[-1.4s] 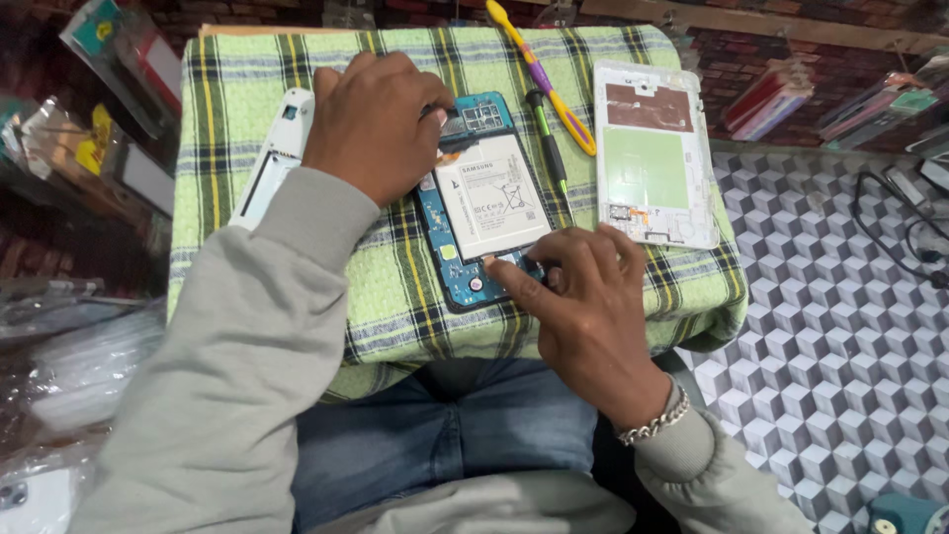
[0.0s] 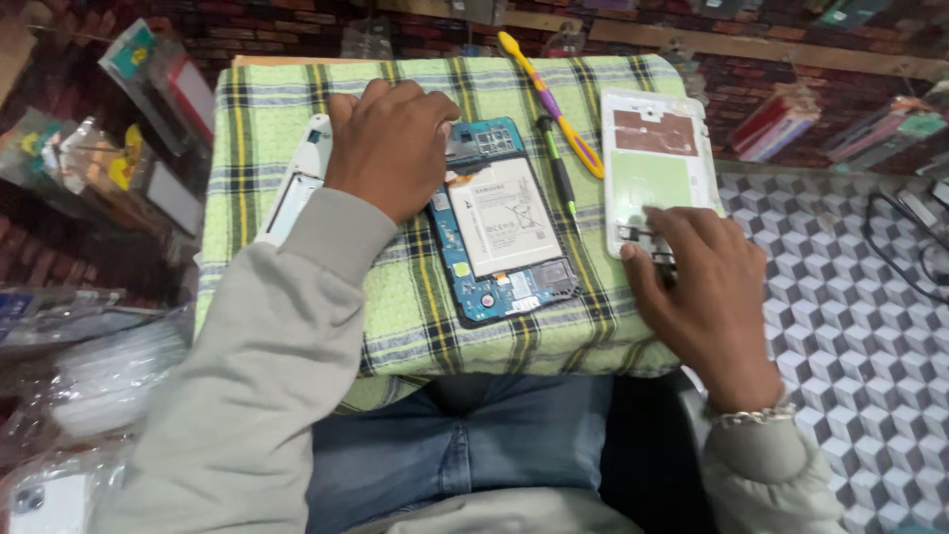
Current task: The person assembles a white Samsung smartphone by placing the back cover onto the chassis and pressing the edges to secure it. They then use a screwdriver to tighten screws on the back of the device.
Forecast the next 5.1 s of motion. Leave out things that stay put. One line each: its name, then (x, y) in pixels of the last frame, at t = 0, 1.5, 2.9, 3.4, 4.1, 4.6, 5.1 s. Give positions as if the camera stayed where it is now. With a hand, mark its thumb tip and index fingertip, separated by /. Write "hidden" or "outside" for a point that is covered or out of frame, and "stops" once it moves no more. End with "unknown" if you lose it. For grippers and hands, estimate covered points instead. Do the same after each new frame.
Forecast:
white Samsung back cover: (658, 175) (794, 133) (506, 216) (495, 222) (488, 224) (486, 216) (483, 205)
left hand: (445, 130)/(453, 122) (440, 76)/(417, 7) (451, 131)/(433, 130) (450, 137)/(430, 128) (456, 133)/(423, 126) (455, 112)/(416, 108) (447, 71)/(423, 79)
right hand: (630, 246)/(644, 202) (801, 280)/(812, 258) (560, 298)/(563, 270) (561, 317)/(567, 273) (553, 303)/(562, 281) (553, 303)/(565, 284) (559, 303)/(582, 223)

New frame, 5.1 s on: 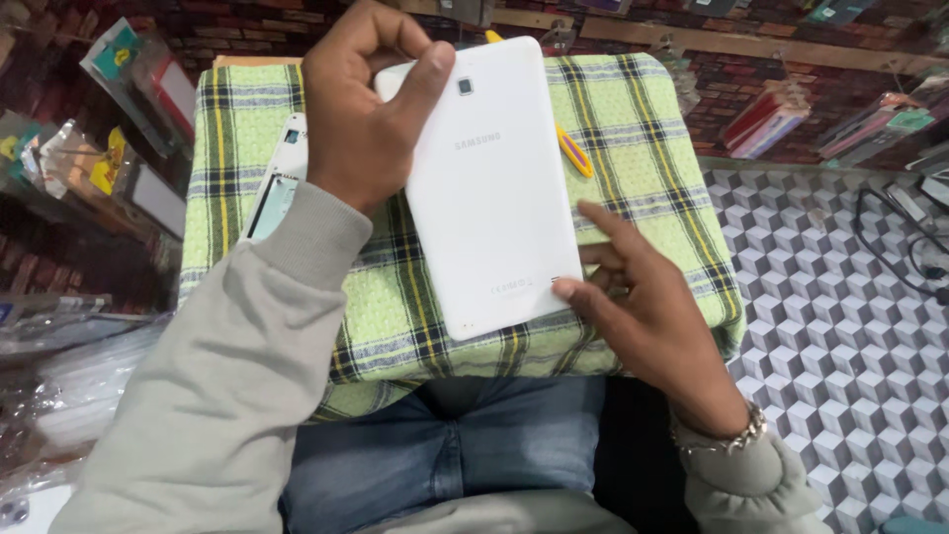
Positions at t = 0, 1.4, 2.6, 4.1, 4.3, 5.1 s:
white Samsung back cover: (483, 190) (575, 239) (617, 149) (543, 218) (539, 228) (548, 236)
Samsung tablet chassis with cracked screen: hidden (579, 230) (601, 212) (544, 232) (540, 239) (546, 252)
left hand: (446, 56)/(422, 64) (512, 235)/(476, 203) (482, 271)/(492, 263) (462, 244)/(444, 204) (468, 249)/(450, 210) (486, 267)/(469, 219)
right hand: (559, 288)/(581, 209) (647, 268)/(669, 234) (696, 227)/(699, 194) (608, 257)/(633, 183) (595, 240)/(629, 205) (553, 279)/(581, 233)

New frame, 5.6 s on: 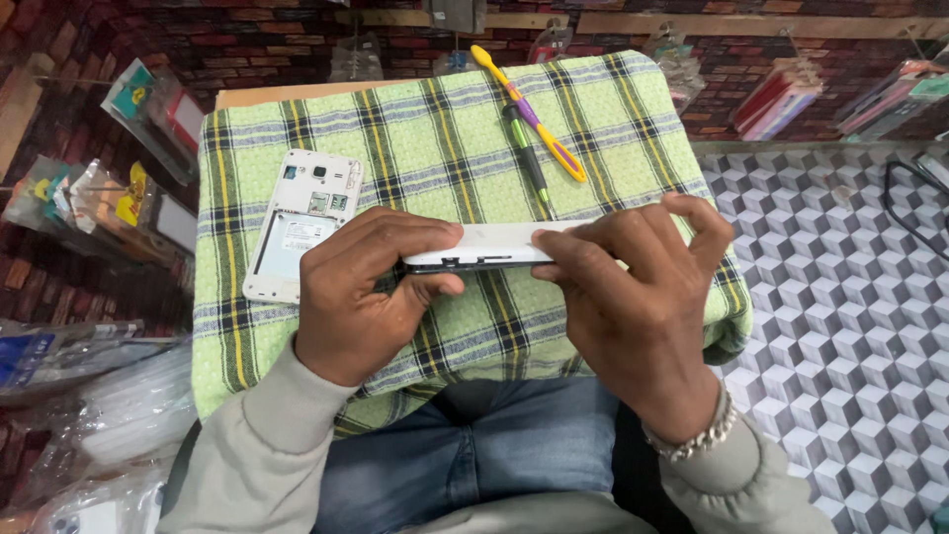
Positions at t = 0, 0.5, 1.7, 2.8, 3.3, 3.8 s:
white Samsung back cover: (522, 240) (535, 234) (577, 239) (504, 239) (511, 254) (504, 267)
Samsung tablet chassis with cracked screen: (519, 266) (492, 276) hidden (492, 303) (512, 319) (535, 320)
left hand: (471, 284)/(454, 234) (481, 287)/(463, 247) (472, 292)/(467, 214) (417, 266)/(434, 236) (465, 272)/(458, 240) (495, 322)/(459, 286)
right hand: (538, 255)/(539, 242) (520, 255)/(508, 255) (484, 259)/(468, 255) (472, 314)/(510, 258) (524, 309)/(548, 279) (562, 319)/(580, 253)

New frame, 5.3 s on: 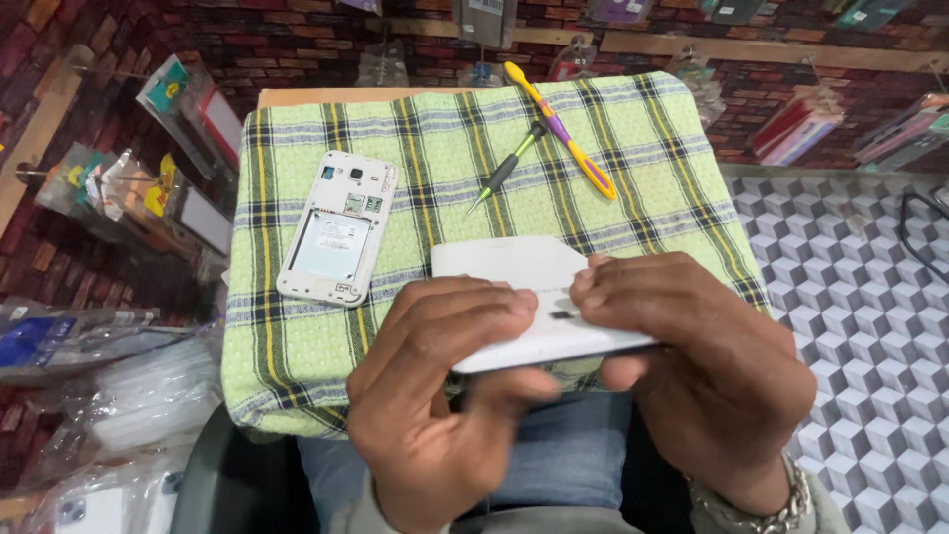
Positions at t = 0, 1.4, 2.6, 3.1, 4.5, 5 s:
white Samsung back cover: (534, 289) (543, 339) (554, 308) (540, 272) (510, 219) (518, 226)
Samsung tablet chassis with cracked screen: (571, 359) hidden (552, 344) (540, 289) (510, 228) (497, 243)
left hand: (567, 364)/(517, 313) (548, 484)/(484, 421) (514, 396)/(468, 323) (507, 277)/(504, 261) (489, 222)/(480, 211) (433, 244)/(441, 212)
right hand: (591, 370)/(597, 299) (667, 480)/(612, 377) (568, 324)/(594, 298) (560, 275)/(561, 262) (514, 216)/(528, 225) (512, 231)/(516, 195)

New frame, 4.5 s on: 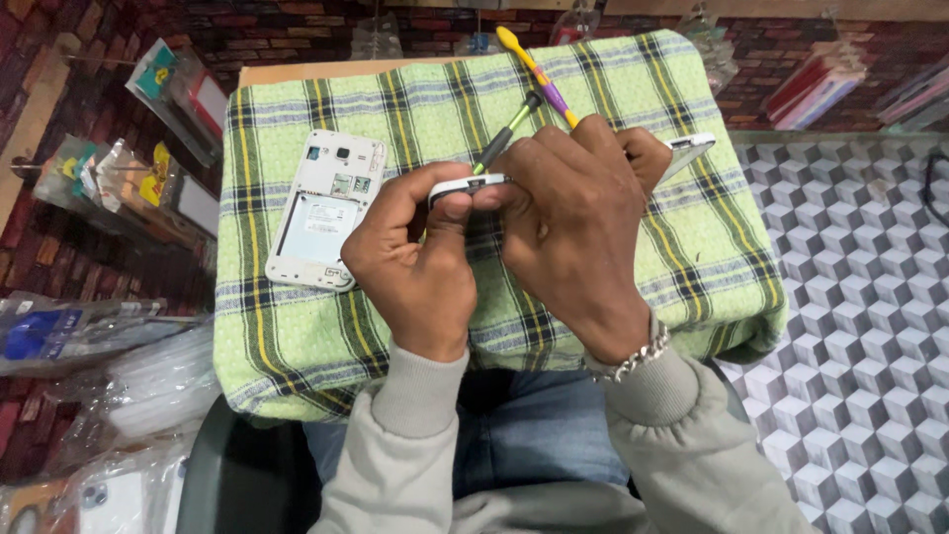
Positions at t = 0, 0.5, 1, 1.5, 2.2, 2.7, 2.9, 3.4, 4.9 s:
white Samsung back cover: (489, 181) (494, 186) (657, 160) (659, 159) (570, 201) (567, 207) (580, 196) (579, 164) (555, 190)
Samsung tablet chassis with cracked screen: (489, 190) (473, 204) hidden hidden (563, 215) (562, 219) (580, 207) (570, 199) (549, 204)
left hand: (468, 185)/(459, 174) (409, 209)/(418, 177) (437, 218)/(423, 140) (469, 212)/(473, 167) (484, 234)/(483, 200) (490, 227)/(480, 206) (475, 224)/(469, 207) (459, 212)/(443, 187) (428, 218)/(434, 205)
right hand: (493, 178)/(507, 186) (488, 191)/(490, 153) (469, 198)/(452, 198) (463, 196)/(466, 207) (588, 195)/(598, 176) (592, 213)/(610, 185) (633, 192)/(670, 129) (685, 178)/(680, 163) (575, 210)/(600, 144)

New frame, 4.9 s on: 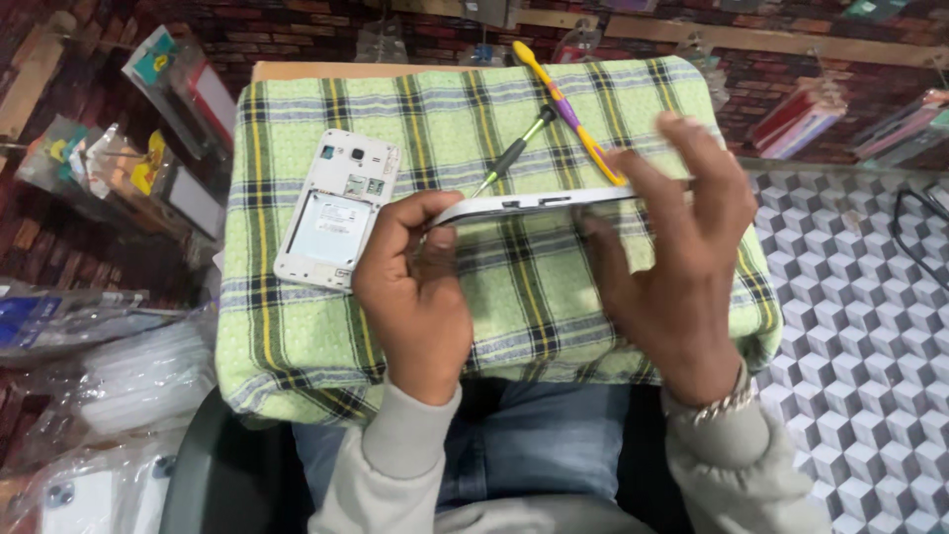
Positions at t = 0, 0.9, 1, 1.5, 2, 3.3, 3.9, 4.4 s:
white Samsung back cover: (571, 196) (574, 208) (575, 205) (593, 195) (589, 202) (590, 181) (601, 127) (593, 169)
Samsung tablet chassis with cracked screen: (564, 209) (568, 221) (570, 217) (594, 205) (589, 211) (581, 208) (586, 185) (553, 192)
left hand: (444, 216)/(451, 203) (481, 237)/(483, 202) (490, 234)/(482, 204) (500, 231)/(482, 202) (504, 235)/(480, 198) (486, 232)/(463, 169) (486, 239)/(469, 208) (469, 230)/(459, 204)
right hand: (587, 217)/(619, 155) (510, 243)/(564, 181) (539, 227)/(588, 178) (627, 202)/(762, 136) (627, 193)/(674, 174) (653, 179)/(686, 163) (643, 181)/(688, 116) (614, 195)/(633, 147)

